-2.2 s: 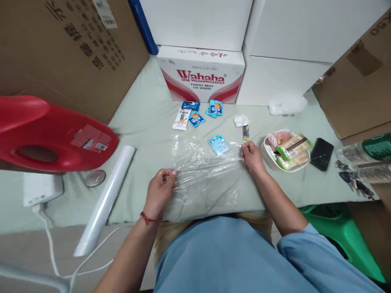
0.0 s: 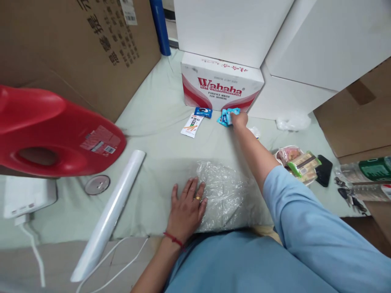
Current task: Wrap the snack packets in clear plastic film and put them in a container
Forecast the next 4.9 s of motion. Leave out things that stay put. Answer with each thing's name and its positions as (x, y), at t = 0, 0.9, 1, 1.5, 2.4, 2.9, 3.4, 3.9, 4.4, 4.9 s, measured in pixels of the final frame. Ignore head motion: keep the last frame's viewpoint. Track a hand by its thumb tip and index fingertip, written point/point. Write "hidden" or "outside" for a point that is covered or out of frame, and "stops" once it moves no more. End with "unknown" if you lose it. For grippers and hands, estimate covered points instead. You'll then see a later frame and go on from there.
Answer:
stack of blue snack packets: (227, 117) (222, 123) (223, 122) (229, 140) (212, 189) (215, 190) (219, 190) (220, 191) (218, 192) (216, 197)
blue cracker packet: (234, 113) (228, 117) (227, 118) (224, 121) stops
right hand: (229, 112)/(234, 113) (228, 127)/(222, 120) (230, 125)/(224, 120) (233, 143)/(231, 129) (224, 190)/(215, 188) (218, 204)/(215, 186) (229, 195)/(221, 178) (227, 181)/(223, 182) (217, 185)/(218, 186) (223, 194)/(221, 196)

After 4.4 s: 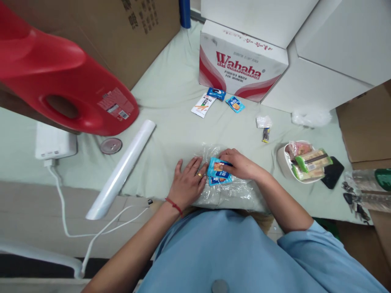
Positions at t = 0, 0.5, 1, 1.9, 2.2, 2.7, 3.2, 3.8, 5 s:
large clear plastic film sheet: (225, 179) (223, 178) (222, 177) (221, 178) (220, 177) (218, 174) (217, 175) stops
stack of blue snack packets: (219, 172) (217, 175) (217, 177) (218, 182) (219, 183) (222, 186) (229, 172) (206, 171) (209, 173)
left hand: (204, 176)/(210, 164) (205, 176)/(210, 165) (205, 176)/(210, 165) (205, 176)/(209, 165) (205, 176)/(210, 166) (204, 176)/(209, 163) (202, 178)/(204, 161) stops
right hand: (219, 166)/(220, 168) (224, 174)/(222, 176) (221, 177)/(219, 178) (217, 185)/(217, 169) (218, 186)/(215, 168) (224, 185)/(226, 181) (229, 178)/(225, 167) (215, 176)/(208, 172) (210, 184)/(205, 166)

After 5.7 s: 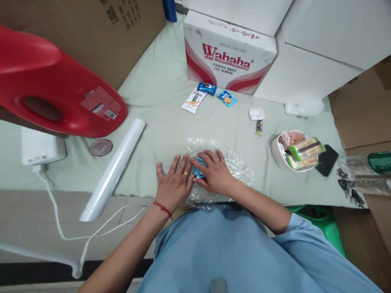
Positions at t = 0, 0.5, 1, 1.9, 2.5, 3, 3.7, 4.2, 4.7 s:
large clear plastic film sheet: (216, 173) (215, 173) (213, 173) (214, 171) (212, 173) (213, 161) (216, 161) (212, 160) (215, 168)
stack of blue snack packets: (199, 168) (203, 169) (209, 168) (214, 169) stops
left hand: (192, 175)/(195, 159) (188, 174)/(189, 158) (189, 174)/(190, 159) (181, 175)/(183, 161) (174, 195)/(187, 190) (182, 161)/(180, 166) (200, 177)/(210, 165) (205, 173)/(214, 165) (204, 175)/(211, 173)
right hand: (194, 179)/(192, 159) (198, 182)/(196, 160) (194, 187)/(197, 176) (254, 142)/(251, 141) (239, 196)/(233, 195) (245, 163)/(243, 159) (215, 168)/(210, 168) (218, 147)/(217, 142) (219, 178)/(206, 173)

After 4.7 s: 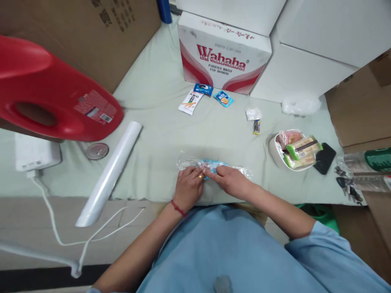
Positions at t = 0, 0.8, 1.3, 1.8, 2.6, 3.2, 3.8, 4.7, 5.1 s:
large clear plastic film sheet: (213, 168) (213, 172) (216, 169) (215, 170) (220, 158) (251, 160) (311, 153) (298, 146) (309, 144)
stack of blue snack packets: (211, 168) (209, 172) (211, 168) (210, 168) (220, 158) (250, 160) (309, 153) (297, 146) (309, 144)
green-edged wafer packet bundle: (303, 151) (303, 151) (303, 151) (303, 151) (303, 151) (303, 151) (303, 151) (307, 156) (313, 158)
left hand: (202, 177)/(209, 174) (189, 172)/(186, 174) (214, 184)/(216, 166) (213, 183)/(218, 167) (196, 190)/(205, 185) (236, 169)/(231, 154) (268, 160)/(263, 157) (299, 145)/(282, 146) (308, 144)/(295, 142)
right hand: (217, 179)/(204, 174) (213, 179)/(207, 181) (230, 175)/(224, 171) (226, 167)/(226, 166) (200, 169)/(200, 166) (257, 157)/(255, 156) (311, 150)/(304, 143) (306, 154)/(304, 147) (321, 154)/(316, 157)

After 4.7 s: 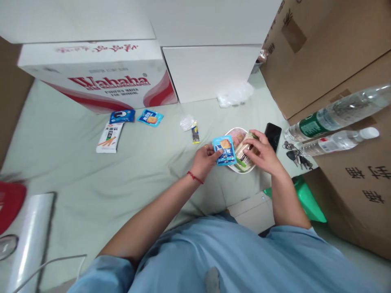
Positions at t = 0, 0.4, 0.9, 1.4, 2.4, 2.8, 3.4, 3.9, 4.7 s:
large clear plastic film sheet: (224, 151) (233, 146) (236, 143) (235, 147) (254, 102) (249, 108) (248, 106) (258, 90) hidden
stack of blue snack packets: (224, 151) (233, 146) (236, 143) (235, 147) (254, 102) (249, 108) (248, 106) (258, 90) hidden
white container of snacks: (240, 151) (240, 151) (240, 151) (240, 151) (255, 111) (251, 116) (250, 112) (259, 97) (257, 75)
green-edged wafer packet bundle: (246, 151) (250, 152) (246, 154) (250, 151) (263, 112) (257, 120) (262, 111) (269, 97) (257, 69)
white plastic wad: (235, 94) (235, 94) (235, 94) (235, 94) (235, 94) (229, 101) (219, 104) stops
left hand: (226, 149)/(217, 152) (235, 145)/(226, 144) (236, 148)/(234, 131) (208, 146)/(204, 137) (151, 196)/(151, 190) stops
right hand: (243, 151)/(241, 143) (253, 147)/(253, 149) (248, 148)/(243, 141) (241, 170)/(243, 162) (257, 99)/(266, 92) (228, 99)/(239, 97) (248, 118)/(250, 114) (256, 110)/(259, 108) (249, 91)/(250, 83)

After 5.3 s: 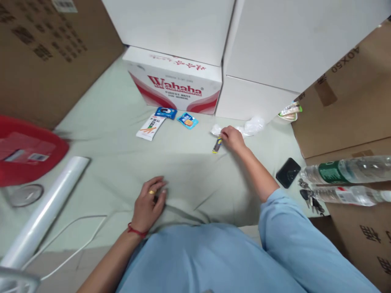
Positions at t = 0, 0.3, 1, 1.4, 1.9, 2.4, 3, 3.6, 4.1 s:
small crumpled plastic film piece: (218, 131) (187, 169) (191, 175) (194, 175) (194, 168) (193, 167) (191, 173) stops
left hand: (164, 190)/(165, 184) (183, 180)/(182, 174) (174, 179)/(173, 181) (178, 178)/(175, 174) (180, 179)/(185, 178) (193, 183)/(187, 174) (190, 177)/(193, 183) (174, 178)/(173, 168) (181, 165)/(181, 169)
right hand: (221, 135)/(220, 136) (188, 171)/(192, 172) (205, 161)/(207, 164) (206, 161)/(209, 163) (211, 155)/(207, 157) (194, 170)/(197, 173) (189, 176)/(192, 173) (206, 168)/(203, 162) (203, 164)/(201, 163)

